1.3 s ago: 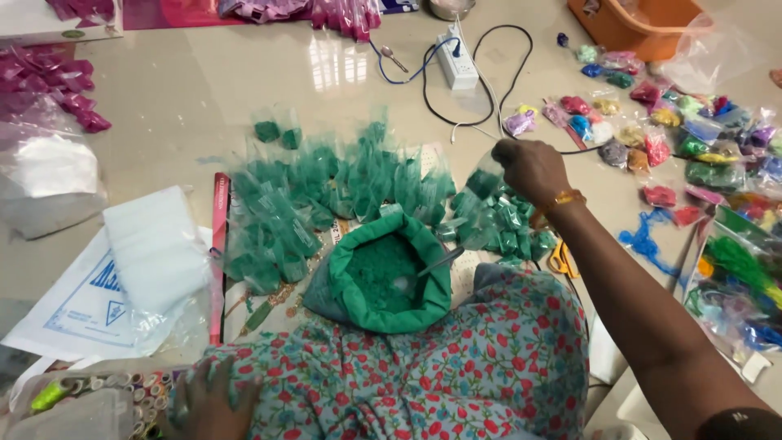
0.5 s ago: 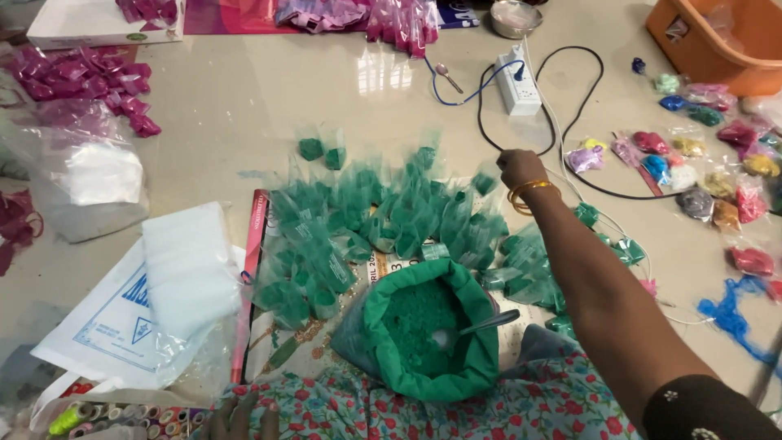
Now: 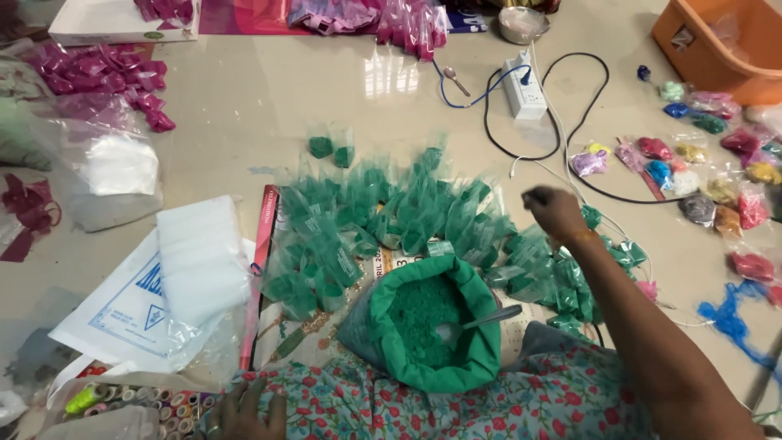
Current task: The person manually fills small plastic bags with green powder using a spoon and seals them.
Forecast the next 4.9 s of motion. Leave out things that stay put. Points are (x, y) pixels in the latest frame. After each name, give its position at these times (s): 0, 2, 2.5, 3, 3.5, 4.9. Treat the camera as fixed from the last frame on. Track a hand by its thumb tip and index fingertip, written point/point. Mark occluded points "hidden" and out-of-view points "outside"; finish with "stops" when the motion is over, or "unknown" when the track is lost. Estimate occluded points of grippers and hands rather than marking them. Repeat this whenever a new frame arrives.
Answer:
bunch of green powder packets: (530, 266) (473, 237) (463, 225) (468, 221) (468, 221) hidden
right hand: (525, 200)/(526, 198) (484, 257)/(488, 201) (478, 244)/(480, 194) (568, 278)/(563, 262) (508, 275)/(499, 260) (590, 345)/(597, 340)

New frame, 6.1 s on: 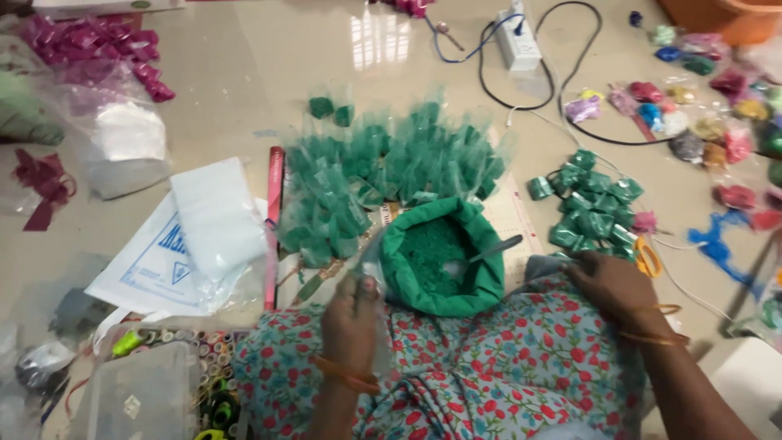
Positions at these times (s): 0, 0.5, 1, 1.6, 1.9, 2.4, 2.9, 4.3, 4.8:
small clear plastic bag: (373, 287) (445, 328) (457, 318) (443, 306) (436, 288) (443, 326) (464, 327) (441, 325) (417, 326)
left hand: (372, 283)/(371, 292) (440, 318)/(423, 307) (427, 339)/(416, 314) (426, 326)/(418, 318) (416, 322)/(404, 328) (481, 369)/(475, 357) (449, 337)/(418, 308) (386, 304)/(408, 296) (362, 302)/(401, 295)
right hand: (566, 268)/(576, 260) (463, 327)/(450, 320) (473, 307)/(484, 303) (459, 339)/(462, 325) (469, 346)/(460, 323) (455, 374)/(440, 340) (460, 391)/(435, 312) (475, 374)/(448, 333) (499, 286)/(491, 258)

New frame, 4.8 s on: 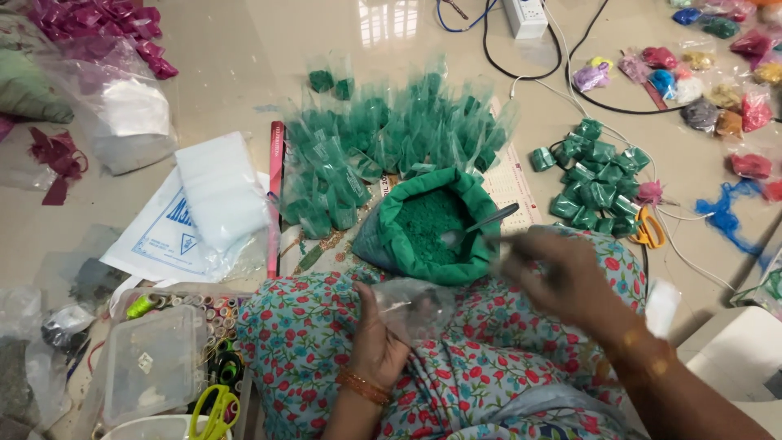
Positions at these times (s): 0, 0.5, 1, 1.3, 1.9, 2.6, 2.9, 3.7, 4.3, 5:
metal spoon: (479, 225) (476, 229) (464, 212) (458, 220) (477, 210) (478, 222) (477, 223) (465, 227) (485, 213) (457, 199)
small clear plastic bag: (413, 308) (401, 309) (374, 263) (375, 261) (385, 245) (383, 243) (376, 246) (375, 248) (400, 246) (415, 225)
left hand: (358, 284)/(398, 277) (350, 288)/(391, 286) (341, 280)/(376, 265) (343, 276)/(379, 262) (346, 261)/(376, 256) (343, 260)/(368, 253) (341, 263)/(364, 257) (335, 263)/(362, 255) (353, 255)/(373, 256) (378, 236)/(411, 229)
right hand: (491, 268)/(484, 239) (492, 226)/(494, 213) (484, 208)/(483, 201) (473, 212)/(472, 207) (509, 198)/(505, 199) (510, 210)/(504, 210) (507, 208)/(503, 209) (493, 214)/(487, 213) (520, 196)/(514, 195) (491, 214)/(471, 196)

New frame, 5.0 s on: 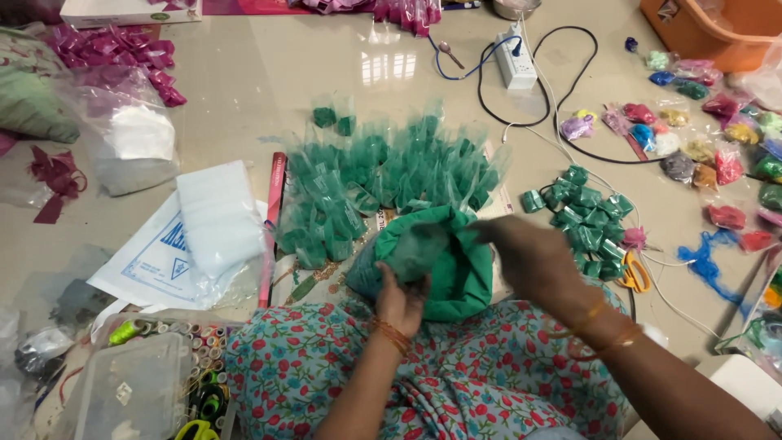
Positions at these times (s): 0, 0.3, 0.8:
metal spoon: (458, 230) (489, 221) hidden
small clear plastic bag: (413, 253) (403, 252) (427, 266)
left hand: (377, 263)/(408, 257) (377, 268)/(404, 259) (389, 275)/(419, 269)
right hand: (490, 245)/(473, 228) (529, 217)/(519, 209) (454, 278)/(451, 261)

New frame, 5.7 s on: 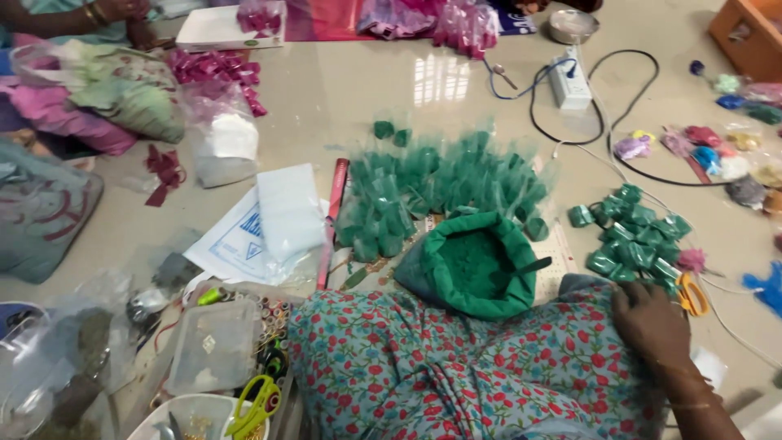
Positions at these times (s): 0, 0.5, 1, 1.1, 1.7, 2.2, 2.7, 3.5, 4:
right hand: (617, 291)/(622, 287) (619, 293)/(625, 288) (611, 287)/(621, 283) (613, 286)/(622, 283) (614, 292)/(624, 290) (618, 296)/(631, 297) (618, 295)/(633, 295) (621, 296)/(634, 298) (615, 291)/(626, 292)

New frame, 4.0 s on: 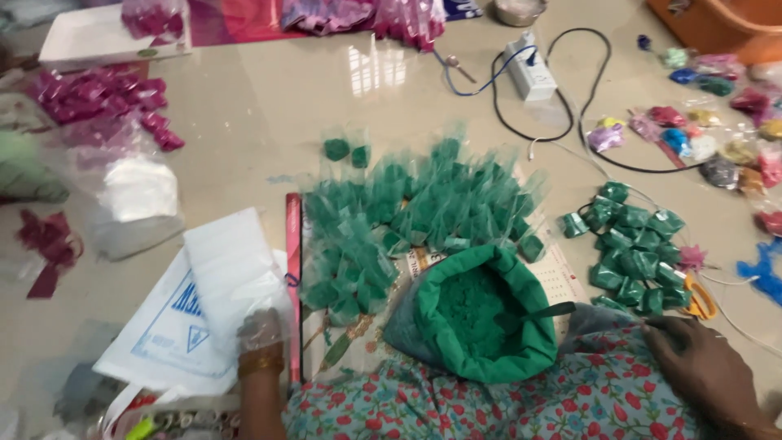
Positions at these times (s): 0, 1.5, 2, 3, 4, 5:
stack of empty plastic bags: hidden hidden hidden (357, 388) outside outside
left hand: (270, 334)/(274, 317) (263, 336)/(257, 310) (260, 337)/(259, 322) (342, 430)/(339, 422) outside/(436, 418) (487, 433)/(486, 431)
right hand: (645, 332)/(652, 326) (640, 335)/(646, 328) (640, 334)/(646, 327) (646, 335)/(654, 324) outside (532, 426)/(505, 395)

